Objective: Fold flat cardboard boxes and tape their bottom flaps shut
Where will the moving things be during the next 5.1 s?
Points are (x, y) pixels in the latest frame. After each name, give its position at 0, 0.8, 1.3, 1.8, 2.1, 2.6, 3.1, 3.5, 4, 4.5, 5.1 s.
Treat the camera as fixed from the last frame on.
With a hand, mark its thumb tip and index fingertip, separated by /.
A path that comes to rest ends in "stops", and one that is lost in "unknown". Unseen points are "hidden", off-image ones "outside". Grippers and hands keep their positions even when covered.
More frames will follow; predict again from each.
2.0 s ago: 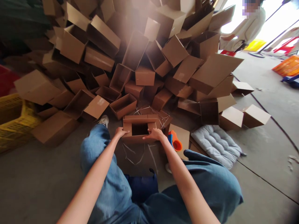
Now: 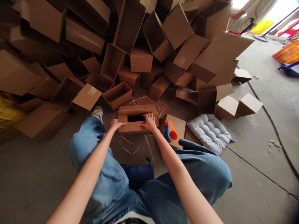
right hand: (139, 123)/(143, 116) (137, 133)/(132, 112) (137, 131)/(132, 115) (139, 130)/(134, 115) (139, 131)/(136, 117) (139, 131)/(136, 119) (139, 127)/(134, 119) (138, 124)/(134, 119) (137, 124)/(135, 119) (134, 130)/(136, 119) (133, 131)/(135, 122)

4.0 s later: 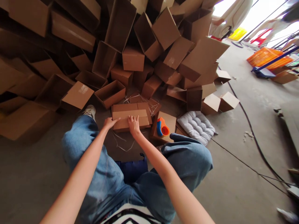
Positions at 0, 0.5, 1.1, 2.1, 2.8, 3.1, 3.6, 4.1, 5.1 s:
blue and orange tape dispenser: (163, 128) (163, 128) (163, 128) (163, 128) (163, 128) (162, 126) (157, 110) (125, 114) (127, 117)
right hand: (131, 121)/(128, 116) (128, 128)/(129, 117) (127, 128)/(129, 119) (145, 115)/(148, 113) (145, 117)/(147, 116) (159, 125)/(165, 126) (157, 112)/(158, 115) (131, 106)/(133, 113) (132, 111)/(133, 116)

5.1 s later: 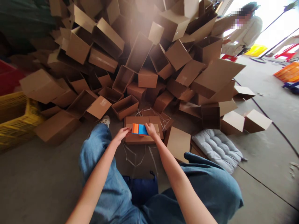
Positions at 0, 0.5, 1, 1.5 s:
left hand: (132, 127)/(132, 130) (132, 128)/(133, 130) (134, 128)/(132, 130) (127, 128)/(126, 129)

